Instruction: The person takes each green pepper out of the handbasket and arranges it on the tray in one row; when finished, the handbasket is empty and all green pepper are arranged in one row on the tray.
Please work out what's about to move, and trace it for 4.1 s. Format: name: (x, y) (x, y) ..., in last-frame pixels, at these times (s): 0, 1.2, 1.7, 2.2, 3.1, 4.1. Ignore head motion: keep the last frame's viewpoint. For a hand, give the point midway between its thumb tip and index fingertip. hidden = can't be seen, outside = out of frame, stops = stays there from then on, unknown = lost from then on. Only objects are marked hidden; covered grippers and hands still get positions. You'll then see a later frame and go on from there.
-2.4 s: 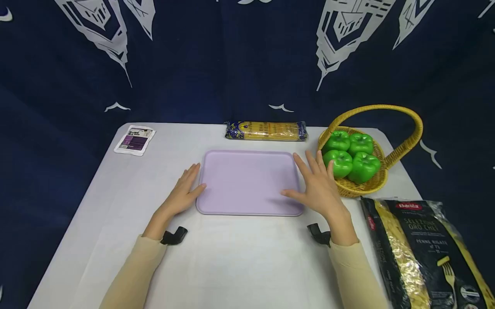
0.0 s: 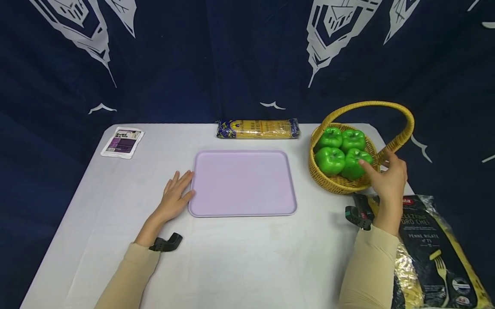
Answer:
green bell pepper: (356, 164) (357, 163) (358, 162) (369, 159) (245, 157) (206, 168)
right hand: (380, 154) (369, 160) (369, 161) (381, 156) (255, 155) (214, 167)

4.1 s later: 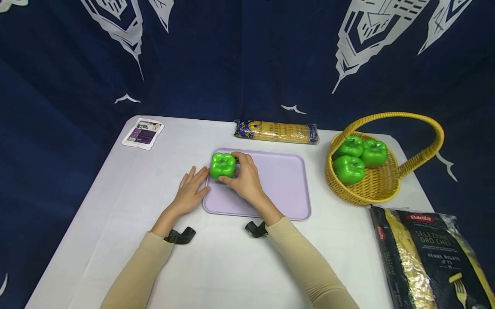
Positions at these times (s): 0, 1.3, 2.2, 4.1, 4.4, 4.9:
right hand: (231, 166) (308, 164) (384, 165) (364, 166) stops

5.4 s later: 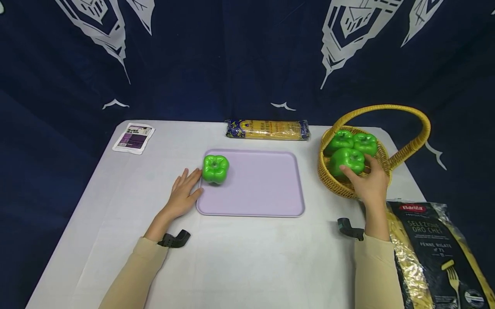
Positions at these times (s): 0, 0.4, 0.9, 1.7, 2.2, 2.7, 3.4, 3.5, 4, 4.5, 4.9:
green bell pepper: (347, 162) (359, 157) (304, 158) (245, 167) (242, 169) stops
right hand: (361, 159) (373, 156) (316, 157) (252, 165) (251, 170) (251, 170) (305, 163) (327, 157) (393, 142) (382, 142) (378, 143)

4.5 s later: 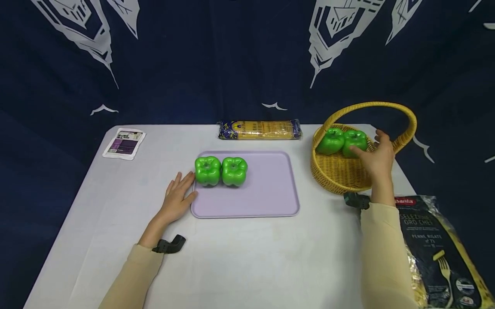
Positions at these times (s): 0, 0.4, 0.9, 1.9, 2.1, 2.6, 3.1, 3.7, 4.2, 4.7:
green bell pepper: (354, 142) (354, 142) (354, 142) (356, 142) (356, 141) (364, 145) (355, 158) (278, 162) (264, 170) (262, 170)
right hand: (372, 138) (368, 140) (367, 138) (365, 140) (365, 140) (375, 144) (362, 157) (288, 163) (272, 168) (270, 170)

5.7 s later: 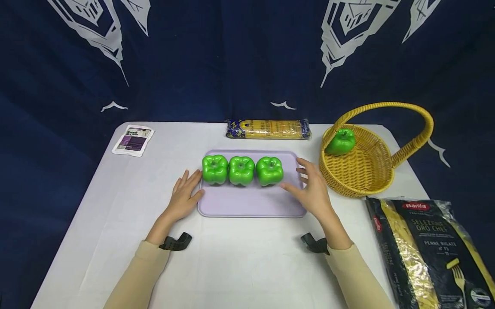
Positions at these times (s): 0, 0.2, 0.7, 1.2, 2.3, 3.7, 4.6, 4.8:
green bell pepper: (341, 142) (341, 142) (341, 142) (341, 142) (341, 142) (342, 141) (352, 145) (363, 150)
right hand: (295, 172) (322, 167) (381, 138) (371, 136) (360, 136) (351, 138) (364, 141) (376, 147)

